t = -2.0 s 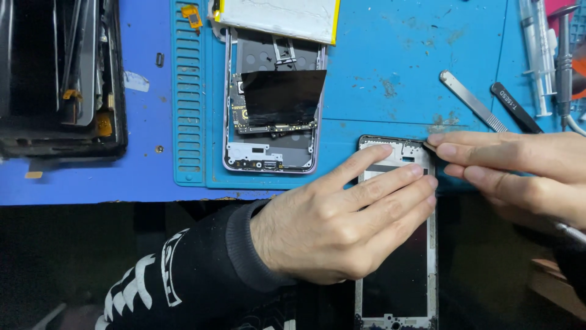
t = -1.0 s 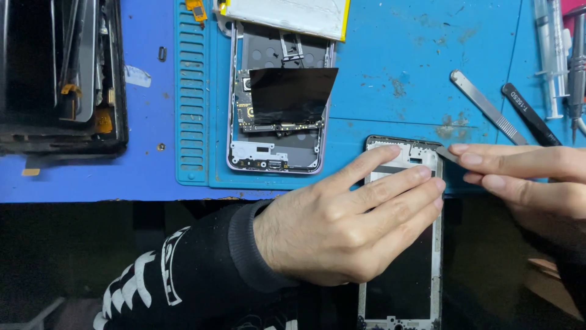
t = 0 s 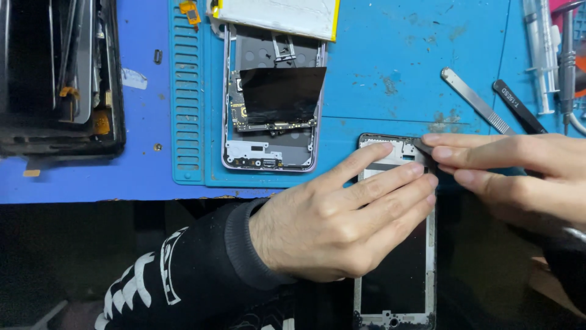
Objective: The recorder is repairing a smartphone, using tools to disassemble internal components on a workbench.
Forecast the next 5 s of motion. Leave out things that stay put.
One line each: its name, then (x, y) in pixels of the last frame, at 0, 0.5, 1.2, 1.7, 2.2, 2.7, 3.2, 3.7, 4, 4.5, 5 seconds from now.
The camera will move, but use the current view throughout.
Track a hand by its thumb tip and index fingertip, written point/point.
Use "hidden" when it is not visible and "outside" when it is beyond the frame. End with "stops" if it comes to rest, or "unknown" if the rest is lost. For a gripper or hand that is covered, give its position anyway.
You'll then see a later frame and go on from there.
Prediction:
phone screen frame: (396, 233) (396, 232) (396, 234) (396, 233) (394, 232) (396, 233) (395, 233) (395, 231) (398, 234) (396, 281) (395, 285)
metal scraper knife: (499, 192) (499, 189) (511, 180) (522, 175) (511, 181) (509, 181) (499, 188) (515, 178) (515, 180) (508, 254) (488, 256)
left hand: (395, 232)/(424, 197) (396, 231)/(426, 197) (394, 231)/(426, 196) (396, 230)/(426, 197) (394, 230)/(423, 196) (394, 230)/(424, 197) (392, 232)/(422, 197) (397, 230)/(425, 197) (393, 235)/(426, 198) (393, 285)/(416, 258) (380, 295)/(416, 260)
right hand: (480, 198)/(462, 178) (463, 175)/(460, 165) (466, 165)/(484, 163) (492, 159)/(478, 155) (475, 160)/(473, 162) (454, 162)/(476, 160) (455, 175)/(458, 164) (464, 161)/(484, 157) (459, 161)/(480, 162) (453, 231)/(446, 220) (439, 237)/(435, 228)

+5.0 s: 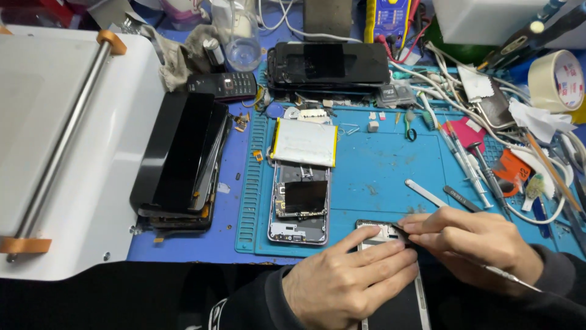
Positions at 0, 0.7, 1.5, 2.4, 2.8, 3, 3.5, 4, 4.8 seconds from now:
phone screen frame: (390, 290) (384, 247) (384, 241) stops
metal scraper knife: (474, 263) (491, 202) (472, 208) (467, 203) (482, 201) (474, 204) (473, 205) (470, 200) (453, 201)
left hand: (376, 299)/(409, 265) (376, 243)/(407, 211) (380, 239)/(410, 209) (384, 238)/(403, 210) (382, 237)/(406, 209) (380, 238)/(403, 208) (382, 241)/(406, 207) (381, 241)/(404, 209) (380, 241)/(401, 210)
right hand: (430, 246)/(426, 237) (447, 189)/(458, 185) (443, 189)/(437, 181) (439, 192)/(430, 178) (444, 187)/(445, 180) (453, 193)/(434, 177) (439, 191)/(428, 180) (441, 188)/(423, 172) (433, 193)/(409, 177)

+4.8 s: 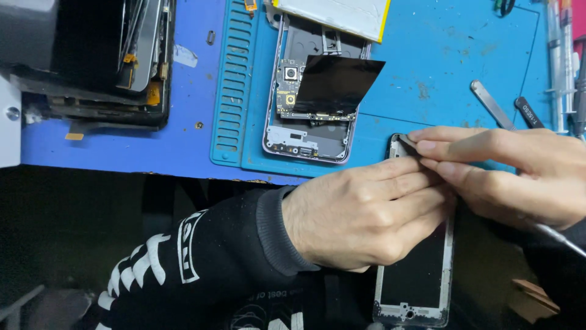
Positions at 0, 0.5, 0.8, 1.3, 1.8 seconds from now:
metal scraper knife: (491, 194) (492, 190) (491, 195) (496, 193) (503, 190)
right hand: (465, 185)/(444, 166) (458, 182)/(443, 164) (461, 185)/(448, 166) (474, 192)/(454, 171) (468, 172)/(456, 163)

